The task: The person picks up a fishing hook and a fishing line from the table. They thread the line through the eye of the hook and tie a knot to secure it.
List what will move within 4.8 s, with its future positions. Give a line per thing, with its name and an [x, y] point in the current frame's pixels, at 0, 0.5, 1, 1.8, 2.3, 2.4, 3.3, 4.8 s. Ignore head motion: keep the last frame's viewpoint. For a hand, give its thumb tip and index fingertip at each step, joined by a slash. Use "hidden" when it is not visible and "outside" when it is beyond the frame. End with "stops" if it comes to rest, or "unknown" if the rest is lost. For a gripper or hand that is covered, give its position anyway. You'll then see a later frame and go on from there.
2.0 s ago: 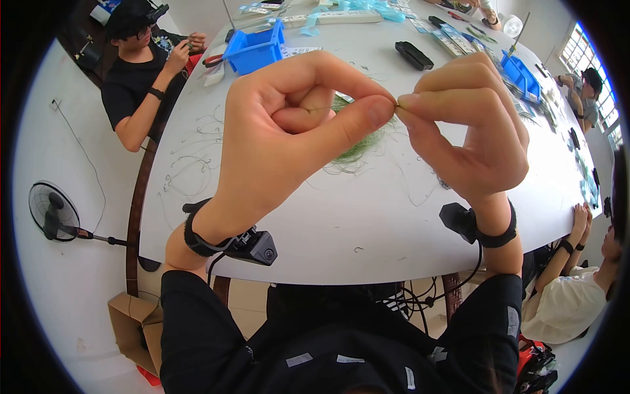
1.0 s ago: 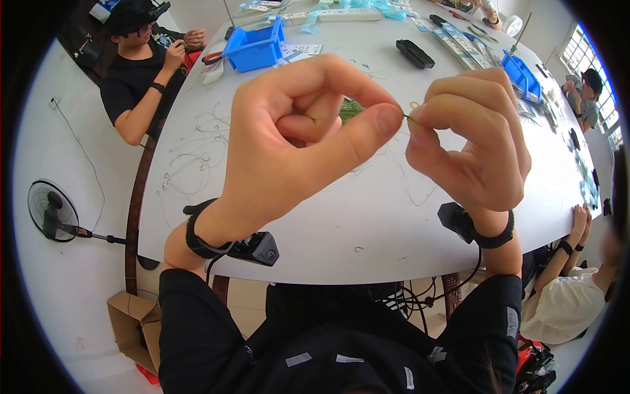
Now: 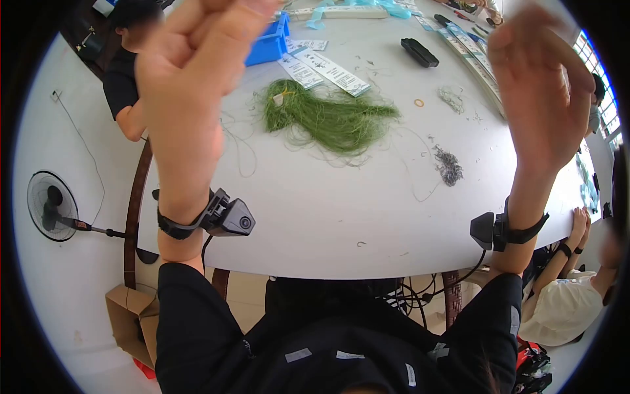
small metal fishing hook: hidden hidden [412, 144] [393, 105] [379, 81] [382, 86] [408, 132] [430, 166]
thin green fishing line strand: [423, 122] [423, 127] [427, 137] [403, 108] [384, 115] [400, 117] [426, 116] [429, 136]
left hand: [251, 3]/[259, 4] [375, 103]/[372, 86] [387, 133]/[396, 119] [367, 117]/[369, 104] [350, 90]/[341, 71] [355, 96]/[346, 77] [377, 122]/[398, 116] [394, 151]/[413, 152]
right hand: [555, 42]/[563, 50] [487, 88]/[465, 46] [454, 136]/[456, 96] [427, 115]/[428, 100] [400, 152]/[408, 145] [419, 147]/[427, 136] [454, 118]/[459, 106] [436, 114]/[442, 103]

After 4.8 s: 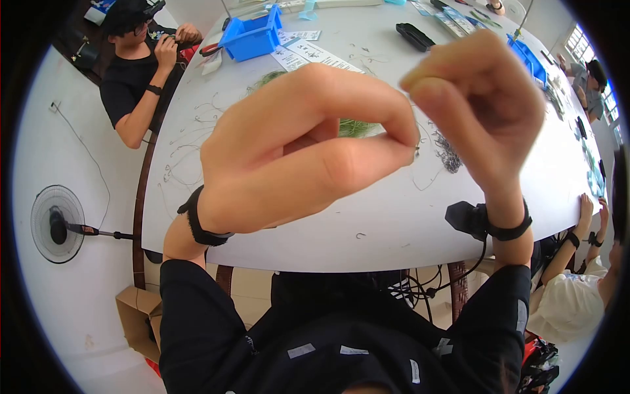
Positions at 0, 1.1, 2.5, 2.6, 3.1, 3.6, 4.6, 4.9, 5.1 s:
small metal fishing hook: [416, 152] [387, 110] [402, 121] [408, 126] [362, 66] [369, 71] [411, 166] [379, 83] [369, 88]
thin green fishing line strand: [413, 118] [383, 103] [408, 87] [405, 99] [352, 88] [353, 96] [395, 85] [394, 73] [376, 68]
left hand: [377, 137]/[392, 137] [348, 104]/[357, 96] [366, 101]/[381, 96] [368, 104]/[381, 100] [334, 59]/[338, 42] [328, 61]/[337, 54] [392, 153]/[405, 154] [356, 87]/[369, 79] [334, 66]/[352, 60]
right hand: [422, 93]/[427, 81] [354, 131]/[365, 132] [428, 66]/[424, 61] [409, 60]/[402, 59] [355, 117]/[371, 122] [359, 138]/[362, 132] [397, 46]/[391, 47] [456, 20]/[422, 23] [392, 56]/[350, 99]

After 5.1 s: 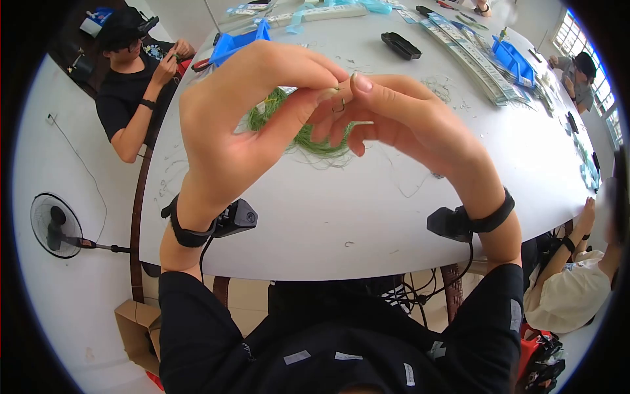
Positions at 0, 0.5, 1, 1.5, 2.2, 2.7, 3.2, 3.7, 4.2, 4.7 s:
small metal fishing hook: [341, 105] [345, 105] [340, 83] hidden hidden hidden hidden hidden [325, 82] [356, 138]
thin green fishing line strand: [348, 86] [338, 88] [342, 83] [343, 72] hidden hidden hidden [358, 20] [363, 70] [370, 177]
left hand: [309, 87]/[323, 81] [303, 89]/[322, 81] [310, 82]/[321, 79] [304, 73]/[311, 66] [185, 23]/[182, 10] [122, 32]/[122, 24] [108, 38]/[106, 33] [218, 25]/[217, 24] [318, 78]/[310, 79] [342, 130]/[321, 118]
right hand: [361, 74]/[326, 116] [348, 109]/[350, 99] [367, 85]/[362, 86] [376, 76]/[368, 76] [477, 6]/[473, 15] [523, 6]/[514, 12] [539, 12]/[532, 12] [527, 23]/[521, 14] [438, 62]/[419, 52] [373, 131]/[362, 114]

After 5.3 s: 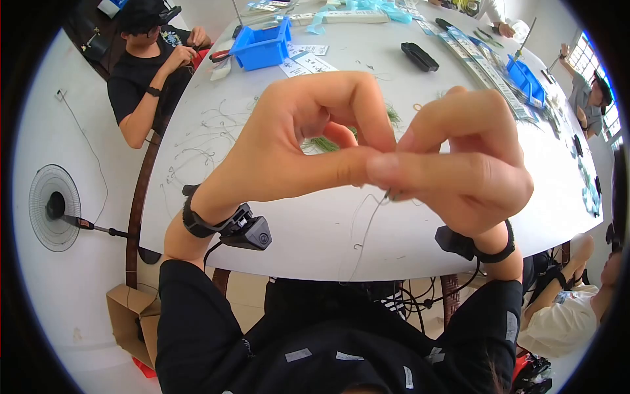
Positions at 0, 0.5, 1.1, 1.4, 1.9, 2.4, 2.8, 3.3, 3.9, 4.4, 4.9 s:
small metal fishing hook: [388, 195] [391, 142] hidden hidden hidden hidden hidden hidden hidden hidden hidden
thin green fishing line strand: [370, 223] [385, 172] [216, 171] [165, 174] [158, 202] [161, 196] [168, 193] [165, 195] [164, 211] hidden hidden
left hand: [387, 173]/[378, 149] [384, 140]/[348, 83] [104, 101]/[127, 135] [135, 199]/[148, 208] [195, 249]/[199, 250] [228, 243]/[231, 243] [245, 245]/[246, 245] [250, 246]/[250, 246] [253, 226]/[255, 226] [293, 108]/[289, 93] [292, 129]/[293, 101]
right hand: [378, 184]/[379, 165] [400, 142]/[404, 123] [312, 117]/[312, 109] [215, 116]/[217, 114] [176, 147]/[178, 146] [174, 153]/[176, 150] [179, 147]/[175, 147] [170, 143]/[163, 140] [249, 88]/[260, 84] [308, 100]/[311, 97] [350, 22]/[353, 22]

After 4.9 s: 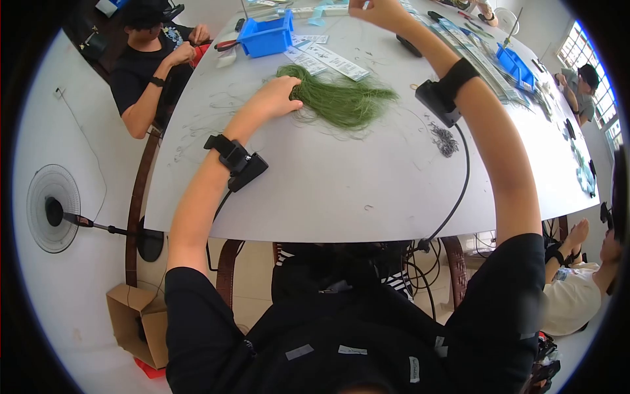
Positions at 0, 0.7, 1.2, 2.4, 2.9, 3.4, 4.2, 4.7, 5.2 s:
small metal fishing hook: hidden hidden hidden [397, 61] [389, 70] [382, 51] [386, 52] [396, 50] [392, 45]
thin green fishing line strand: [327, 47] [442, 83] [439, 105] [395, 60] [385, 54] [380, 50] [375, 51] [393, 49] [391, 43]
left hand: [299, 105]/[299, 81] [402, 132]/[416, 125] [415, 114]/[413, 112] [389, 46]/[386, 64] [379, 40]/[377, 54] [374, 39]/[375, 50] [392, 58]/[385, 41] [382, 55]/[389, 41] [383, 50]/[378, 41]
right hand: [351, 9]/[354, 10] outside [489, 39]/[484, 36] [409, 62]/[410, 56] [405, 68]/[405, 64] [395, 57]/[397, 52] [397, 54]/[400, 50] [405, 47]/[401, 56] [398, 48]/[400, 46]

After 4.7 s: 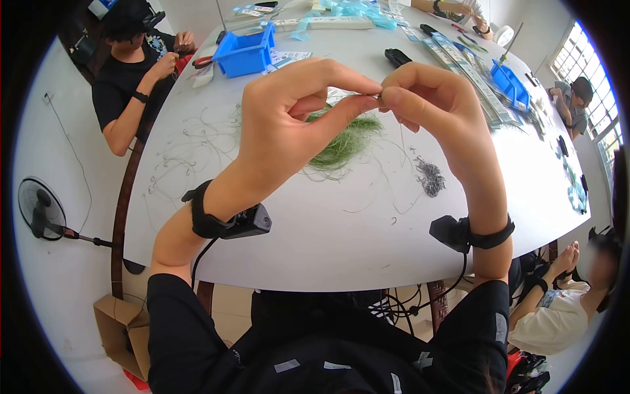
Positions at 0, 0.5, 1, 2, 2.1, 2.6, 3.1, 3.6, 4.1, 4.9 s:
small metal fishing hook: [379, 98] [374, 90] [382, 83] [373, 93] [368, 97] [371, 97] [378, 106] [386, 118] [395, 133] [357, 71]
thin green fishing line strand: [375, 96] [373, 88] [361, 74] [361, 85] [355, 88] [371, 100] [344, 93] [379, 74] [404, 139] [364, 107]
left hand: [360, 102]/[370, 85] [362, 97]/[356, 84] [324, 74]/[320, 70] [343, 76]/[336, 69] [354, 80]/[347, 67] [363, 102]/[357, 98] [337, 61]/[332, 65] [339, 60]/[328, 62] [369, 130]/[365, 118] [331, 78]/[325, 63]
right hand: [391, 96]/[385, 103] [381, 96]/[384, 93] [397, 85]/[401, 87] [390, 97]/[392, 96] [387, 99]/[389, 98] [383, 98]/[383, 102] [337, 142]/[325, 165] [552, 66]/[557, 58] [435, 102]/[429, 68] [374, 130]/[379, 121]

